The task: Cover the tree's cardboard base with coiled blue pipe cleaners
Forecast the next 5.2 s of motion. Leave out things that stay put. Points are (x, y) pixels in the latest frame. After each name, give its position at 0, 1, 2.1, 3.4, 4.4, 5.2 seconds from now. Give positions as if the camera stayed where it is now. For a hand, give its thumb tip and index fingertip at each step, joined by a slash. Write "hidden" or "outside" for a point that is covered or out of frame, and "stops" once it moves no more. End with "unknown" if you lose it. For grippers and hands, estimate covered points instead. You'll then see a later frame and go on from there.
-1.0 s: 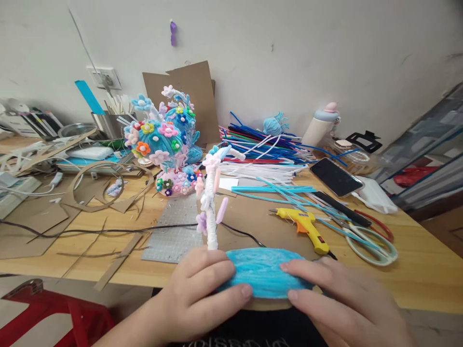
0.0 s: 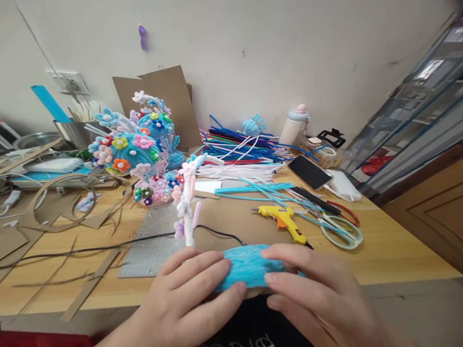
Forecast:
pipe cleaner tree with blue oval cardboard base: (239, 268) (231, 268) (229, 269) (232, 268) (228, 261) (229, 265)
single light blue pipe cleaner: hidden (346, 259) (302, 266) (353, 281) (275, 275) (250, 280)
left hand: (222, 293)/(241, 288) (212, 285)/(223, 294) (207, 281)/(216, 293) (216, 280)/(235, 281) (217, 277)/(235, 269) (222, 280)/(239, 274)
right hand: (284, 283)/(268, 283) (278, 271)/(278, 285) (277, 267)/(282, 274) (263, 272)/(250, 254) (262, 273)/(255, 279) (255, 283)/(258, 293)

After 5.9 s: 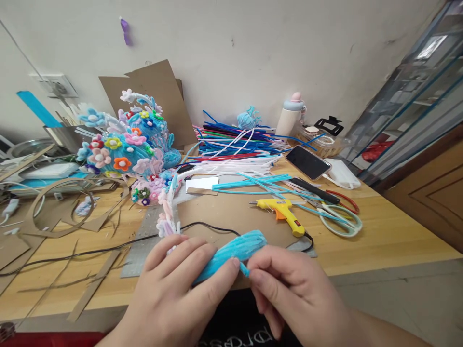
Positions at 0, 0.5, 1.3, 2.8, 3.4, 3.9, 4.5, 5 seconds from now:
single light blue pipe cleaner: (247, 272) (277, 286) (250, 275) (252, 274) (271, 304) (252, 275) (269, 302) (253, 276)
right hand: (245, 271)/(251, 293) (253, 272)/(251, 288) (258, 272)/(255, 283) (261, 276)/(249, 281) (253, 277)/(242, 297) (257, 280)/(250, 287) (251, 275)/(240, 293) (250, 281)/(245, 277)

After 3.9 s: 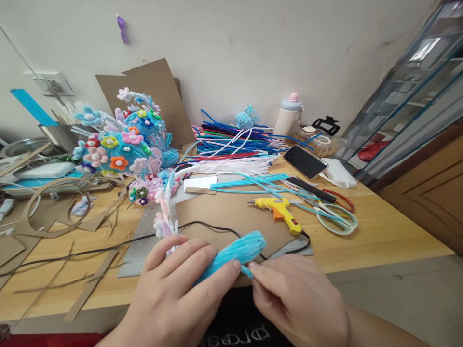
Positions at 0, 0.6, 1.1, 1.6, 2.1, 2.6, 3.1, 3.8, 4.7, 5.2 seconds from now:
single light blue pipe cleaner: (250, 273) (265, 299) (250, 273) (260, 276) (270, 278) (267, 276) (266, 289) (254, 276) (260, 260) (259, 266)
left hand: (220, 272)/(235, 267) (221, 269)/(237, 264) (222, 270)/(236, 264) (221, 269)/(236, 264) (222, 267)/(239, 262) (220, 270)/(238, 265) (222, 268)/(239, 266) (220, 268)/(237, 266) (211, 279)/(239, 272) (209, 276)/(234, 267)
right hand: (254, 278)/(247, 284) (248, 272)/(237, 290) (247, 278)/(243, 275) (252, 279)/(242, 286) (248, 268)/(251, 280) (253, 267)/(257, 289) (246, 267)/(248, 300) (252, 278)/(259, 284) (262, 251)/(269, 273) (258, 268)/(261, 274)

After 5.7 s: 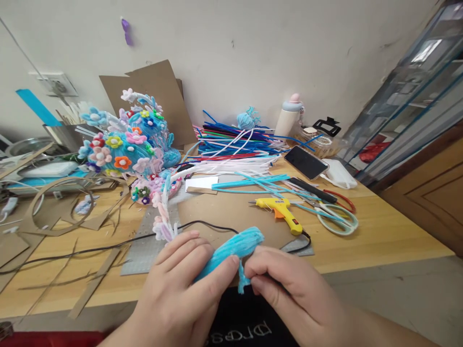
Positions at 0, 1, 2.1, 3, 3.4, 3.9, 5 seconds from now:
single light blue pipe cleaner: (247, 281) (249, 281) (254, 270) (253, 294) (324, 226) (325, 246) (325, 246)
left hand: (213, 273)/(239, 264) (211, 273)/(237, 266) (208, 270)/(231, 262) (205, 269)/(228, 259) (205, 271)/(227, 263) (205, 277)/(226, 268) (207, 272)/(225, 271)
right hand: (253, 276)/(249, 296) (251, 273)/(247, 295) (249, 268)/(252, 283) (247, 282)/(247, 297) (311, 206)/(303, 201) (248, 284)/(249, 288) (244, 264)/(263, 297)

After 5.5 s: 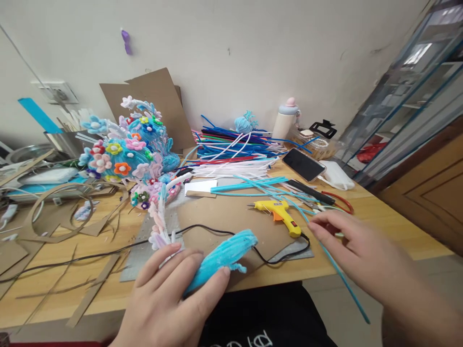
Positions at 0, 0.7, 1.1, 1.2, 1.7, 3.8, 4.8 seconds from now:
pipe cleaner tree with blue oval cardboard base: (216, 260) (229, 270) (226, 268) (227, 266) (226, 269) (224, 264) (219, 232)
single light blue pipe cleaner: (327, 254) (319, 205) (267, 190) (277, 195) (304, 213) stops
scissors with pale handles: (326, 212) (326, 212) (326, 212) (326, 212) (326, 212) hidden (256, 256)
left hand: (200, 280)/(223, 272) (218, 289)/(243, 280) (210, 283)/(243, 279) (209, 285)/(241, 281) (210, 283)/(223, 285) (203, 283)/(229, 276) (222, 247)/(226, 236)
right hand: (309, 230)/(309, 233) (317, 195)/(306, 194) (261, 189)/(261, 183) (282, 194)/(284, 190) (304, 214)/(304, 216) unknown

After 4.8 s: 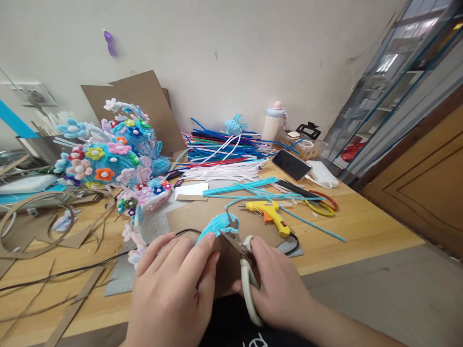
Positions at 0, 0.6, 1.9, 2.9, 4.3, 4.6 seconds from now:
pipe cleaner tree with blue oval cardboard base: (208, 236) (213, 237) (209, 266) (212, 274) (212, 278) (222, 274)
scissors with pale handles: (245, 258) (241, 256) (306, 201) (301, 206) stops
left hand: (211, 252)/(215, 240) (215, 254)/(222, 245) (182, 288)/(211, 283) (202, 280)/(207, 287) (194, 293)/(188, 282) (181, 296)/(184, 285)
right hand: (232, 276)/(246, 264) (239, 268)/(246, 266) (303, 204)/(310, 204) (224, 284)/(213, 262) (246, 266)/(233, 260) (272, 249)/(259, 235)

